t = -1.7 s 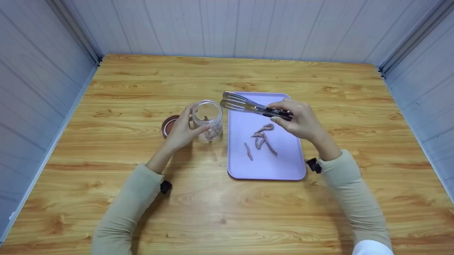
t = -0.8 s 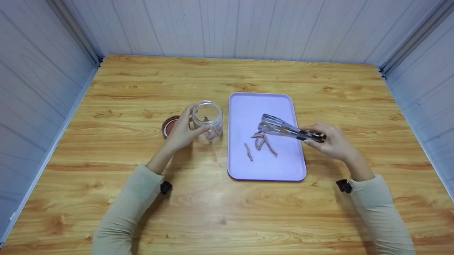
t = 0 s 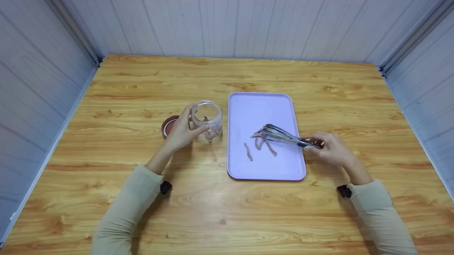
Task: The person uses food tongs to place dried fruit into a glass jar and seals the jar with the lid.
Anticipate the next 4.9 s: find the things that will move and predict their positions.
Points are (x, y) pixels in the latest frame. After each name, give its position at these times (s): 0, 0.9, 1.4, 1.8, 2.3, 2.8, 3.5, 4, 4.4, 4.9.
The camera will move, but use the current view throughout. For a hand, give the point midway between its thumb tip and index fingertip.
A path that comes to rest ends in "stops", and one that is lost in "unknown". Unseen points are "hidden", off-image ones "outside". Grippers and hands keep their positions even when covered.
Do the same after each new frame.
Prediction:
metal tongs with black grips: (292, 140) (294, 136) (294, 129) (292, 120) (281, 112) (265, 111) (245, 101) (232, 100) (234, 104) (253, 102)
long dried fruit strip: (270, 147) (273, 143) (273, 136) (268, 125) (257, 116) (242, 117) (221, 106) (210, 103) hidden hidden
right hand: (302, 143) (304, 140) (304, 133) (302, 126) (291, 117) (275, 116) (255, 106) (243, 105) (245, 108) (262, 107)

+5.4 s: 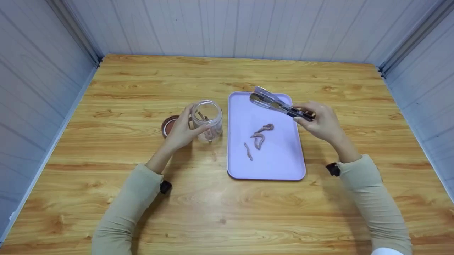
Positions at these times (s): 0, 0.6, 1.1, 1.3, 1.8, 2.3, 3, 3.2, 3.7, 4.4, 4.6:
metal tongs with black grips: (282, 107) (295, 123) (297, 130) (296, 131) (294, 132) (295, 130) (299, 126) (298, 125) (295, 123) (287, 113) (285, 112)
hooked dried fruit strip: (266, 128) (266, 128) (266, 128) (266, 128) (264, 128) (263, 125) (265, 119) (264, 119) (258, 118) (249, 109) (247, 108)
right hand: (291, 112) (302, 127) (306, 135) (305, 137) (303, 138) (305, 136) (308, 131) (307, 131) (305, 128) (298, 118) (297, 117)

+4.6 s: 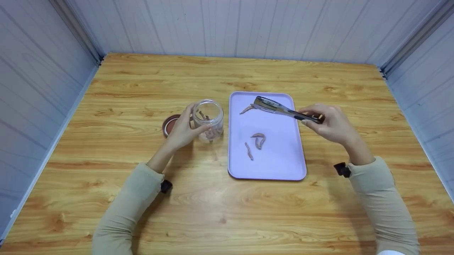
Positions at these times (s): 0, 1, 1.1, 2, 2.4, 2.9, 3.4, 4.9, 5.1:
metal tongs with black grips: (287, 112) (268, 103) (266, 104) (248, 110) (266, 108) (285, 114) (291, 123) (289, 137) (289, 138)
hooked dried fruit strip: (249, 108) (228, 101) (226, 102) hidden hidden hidden hidden hidden hidden
right hand: (298, 117) (280, 108) (276, 108) (260, 114) (277, 113) (295, 119) (300, 128) (299, 140) (299, 141)

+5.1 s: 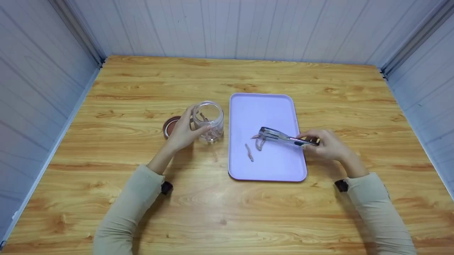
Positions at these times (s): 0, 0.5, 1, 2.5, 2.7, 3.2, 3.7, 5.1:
metal tongs with black grips: (289, 139) (289, 139) (290, 136) (282, 108) (278, 107) (264, 103) (252, 106) (275, 127)
curled dried fruit strips: (260, 142) (260, 142) (260, 141) (249, 109) (244, 107) (229, 103) (218, 105) hidden
right hand: (298, 142) (298, 142) (300, 140) (293, 114) (288, 112) (273, 108) (261, 110) (285, 130)

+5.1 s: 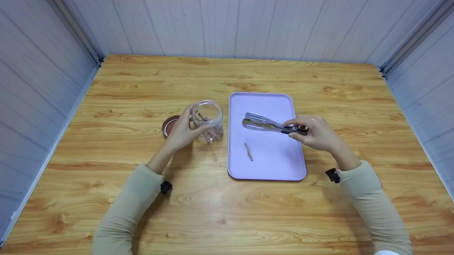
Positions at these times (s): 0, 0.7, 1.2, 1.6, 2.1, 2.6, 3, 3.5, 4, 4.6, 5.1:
metal tongs with black grips: (275, 126) (277, 143) (273, 145) (272, 146) (271, 147) (273, 142) (277, 135) (280, 126) (273, 116) (261, 108) (244, 106)
short dried fruit strip: (248, 152) (248, 152) (248, 152) (248, 152) (251, 152) (251, 146) (254, 136) (254, 125) (247, 115) (235, 108) (219, 105)
right hand: (284, 129) (288, 146) (283, 147) (282, 148) (282, 149) (284, 145) (287, 139) (289, 131) (284, 122) (270, 114) (255, 113)

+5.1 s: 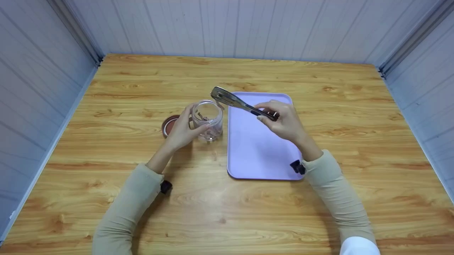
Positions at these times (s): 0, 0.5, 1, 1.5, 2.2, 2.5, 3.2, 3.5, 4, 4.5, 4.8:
metal tongs with black grips: (244, 106) (235, 110) (239, 109) (259, 102) (286, 99) (298, 100) (322, 101) (332, 107) (342, 117) (342, 124) (339, 127)
short dried fruit strip: (219, 104) (210, 110) hidden hidden hidden hidden hidden hidden hidden hidden hidden
right hand: (254, 112) (245, 115) (249, 114) (267, 107) (292, 106) (301, 106) (324, 108) (335, 113) (342, 118) (343, 125) (341, 127)

